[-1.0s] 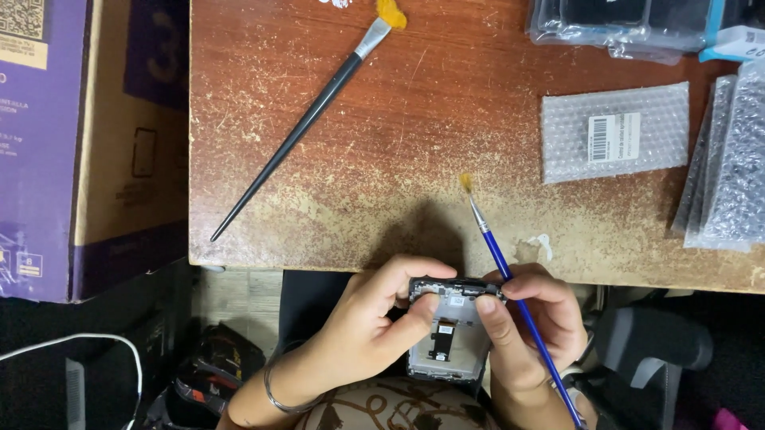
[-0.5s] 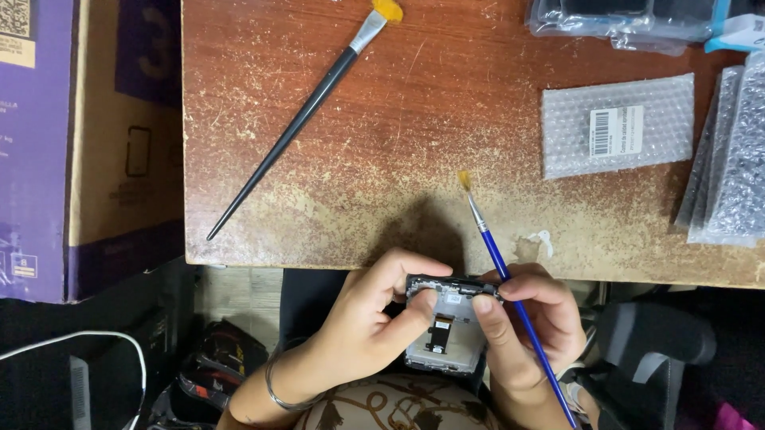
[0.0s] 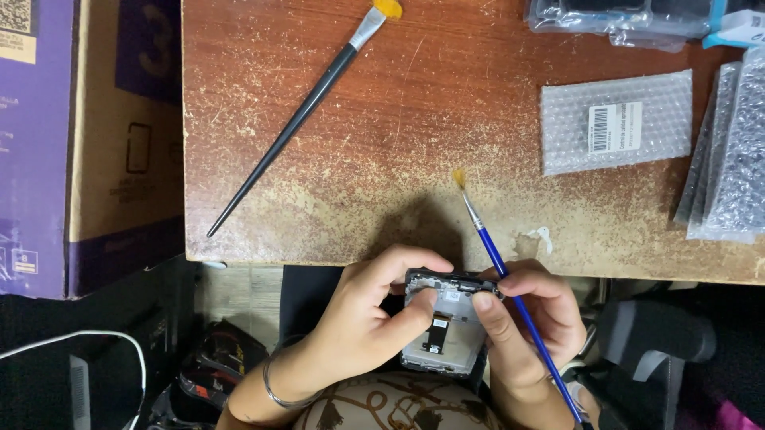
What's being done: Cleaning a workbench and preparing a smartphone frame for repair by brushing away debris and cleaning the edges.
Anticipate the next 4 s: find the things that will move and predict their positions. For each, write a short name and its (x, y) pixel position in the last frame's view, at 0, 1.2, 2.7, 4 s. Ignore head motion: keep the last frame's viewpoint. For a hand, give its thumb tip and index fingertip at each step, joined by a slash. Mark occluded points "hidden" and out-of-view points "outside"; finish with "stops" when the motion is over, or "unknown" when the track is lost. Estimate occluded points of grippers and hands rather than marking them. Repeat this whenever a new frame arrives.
smartphone frame: (446, 322) (452, 320) (454, 321) (494, 357)
left hand: (434, 292)/(448, 270) (438, 289)/(450, 269) (441, 292)/(457, 267) (434, 302)/(421, 298)
right hand: (481, 299)/(505, 291) (486, 297)/(510, 292) (492, 296)/(515, 292) (465, 288)/(475, 274)

